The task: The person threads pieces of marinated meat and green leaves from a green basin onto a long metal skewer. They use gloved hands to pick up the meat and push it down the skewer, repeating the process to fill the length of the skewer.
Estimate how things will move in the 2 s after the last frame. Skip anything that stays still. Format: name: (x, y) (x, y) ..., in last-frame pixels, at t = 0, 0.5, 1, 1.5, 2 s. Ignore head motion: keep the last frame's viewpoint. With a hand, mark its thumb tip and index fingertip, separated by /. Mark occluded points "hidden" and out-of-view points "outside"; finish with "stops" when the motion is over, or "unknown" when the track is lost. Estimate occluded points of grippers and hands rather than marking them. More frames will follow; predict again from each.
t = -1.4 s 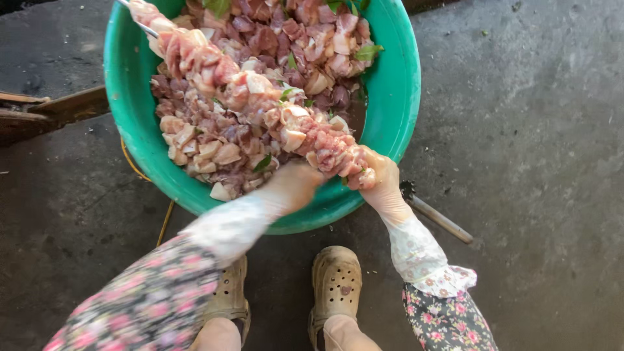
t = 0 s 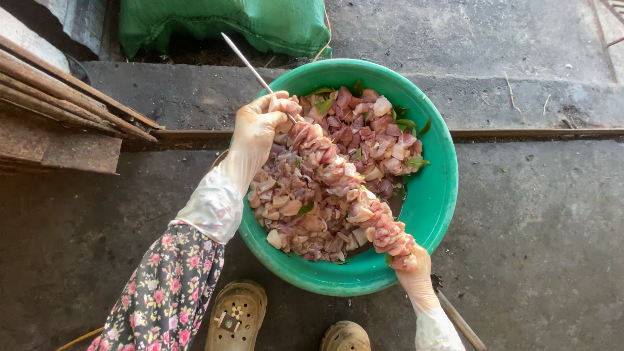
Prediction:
long metal skewer loaded with meat: (343, 181) (348, 192) (346, 186) (352, 183) (362, 175)
left hand: (284, 118)/(286, 95) (279, 105)/(287, 103) (293, 112)/(308, 117) (344, 136)/(340, 141) (295, 157)/(301, 159)
right hand: (392, 252)/(394, 246) (389, 251)/(391, 237) (389, 247)/(391, 238) (384, 248)/(390, 243) (416, 234)/(417, 234)

